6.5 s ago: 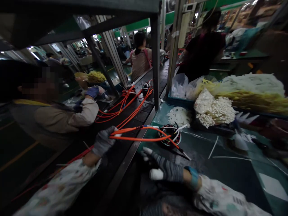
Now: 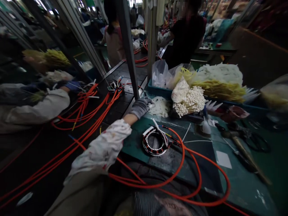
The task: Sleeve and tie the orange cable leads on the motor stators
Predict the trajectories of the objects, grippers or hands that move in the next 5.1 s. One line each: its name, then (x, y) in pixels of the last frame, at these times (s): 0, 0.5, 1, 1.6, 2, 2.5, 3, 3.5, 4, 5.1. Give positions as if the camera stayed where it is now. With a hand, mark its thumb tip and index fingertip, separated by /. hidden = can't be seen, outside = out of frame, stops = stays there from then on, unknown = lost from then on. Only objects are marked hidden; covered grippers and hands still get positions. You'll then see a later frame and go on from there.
motor stator with orange cable leads: (155, 142) (155, 142) (155, 142) (155, 141) (155, 138) (158, 153) (161, 155) (169, 157) (170, 158) (173, 156)
left hand: (158, 105)/(157, 104) (161, 98)/(157, 96) (153, 110)/(158, 106) (149, 157)/(158, 153) (148, 144)/(151, 127) (154, 170)/(158, 142) (154, 164)/(159, 141) (157, 165)/(166, 148) (157, 167)/(166, 151) (169, 166)/(167, 144)

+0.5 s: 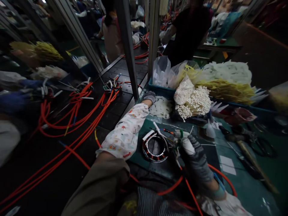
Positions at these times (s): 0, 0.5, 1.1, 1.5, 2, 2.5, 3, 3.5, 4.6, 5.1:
motor stator with orange cable leads: (155, 147) (155, 147) (156, 145) (155, 142) (158, 159) (162, 161) (172, 164) (172, 166) (176, 164) (175, 163)
left hand: (162, 98)/(158, 96) (154, 112)/(160, 108) (149, 165)/(159, 160) (148, 150)/(152, 131) (155, 180)/(160, 148) (155, 172)/(161, 148) (158, 174)/(169, 158) (159, 176)/(169, 161) (172, 175)/(170, 152) (172, 173)/(169, 149)
right hand: (181, 138)/(173, 135) (195, 143)/(187, 141) (164, 152)/(159, 144) (151, 153)/(150, 148) (157, 173)/(150, 165) (171, 167)/(180, 149) (167, 169)/(177, 145) (166, 169)/(176, 148) unknown

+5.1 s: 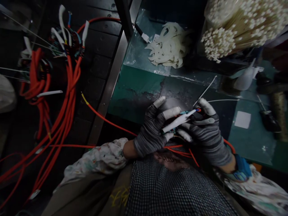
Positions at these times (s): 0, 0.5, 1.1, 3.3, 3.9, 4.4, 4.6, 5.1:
motor stator with orange cable leads: (181, 122) (167, 102) (166, 103) (166, 101) (165, 102) (166, 102) (165, 100) (161, 102)
white insulation piece: hidden hidden (172, 120) (167, 122) (167, 122) (167, 122) (168, 121) hidden
left hand: (177, 132)/(180, 110) (167, 118)/(170, 86) (174, 123)/(168, 113) (171, 118)/(168, 118) (171, 119)/(167, 117) (171, 119)/(170, 117) (172, 118)/(171, 115) (152, 112)/(157, 111)
right hand: (181, 123)/(199, 101) (174, 110)/(176, 113) (189, 126)/(180, 122) (172, 108)/(171, 110) (174, 110)/(170, 107) (179, 129)/(169, 130) (170, 108)/(163, 112) (169, 96)/(162, 87)

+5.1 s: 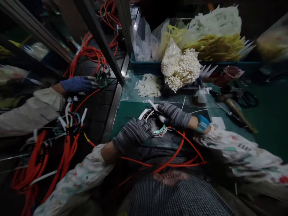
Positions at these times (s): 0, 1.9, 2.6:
left hand: (148, 131)/(151, 129) (155, 133)/(153, 129) (155, 133)/(152, 129)
right hand: (158, 117)/(152, 110) (152, 121)/(150, 121) (155, 135)/(153, 133)

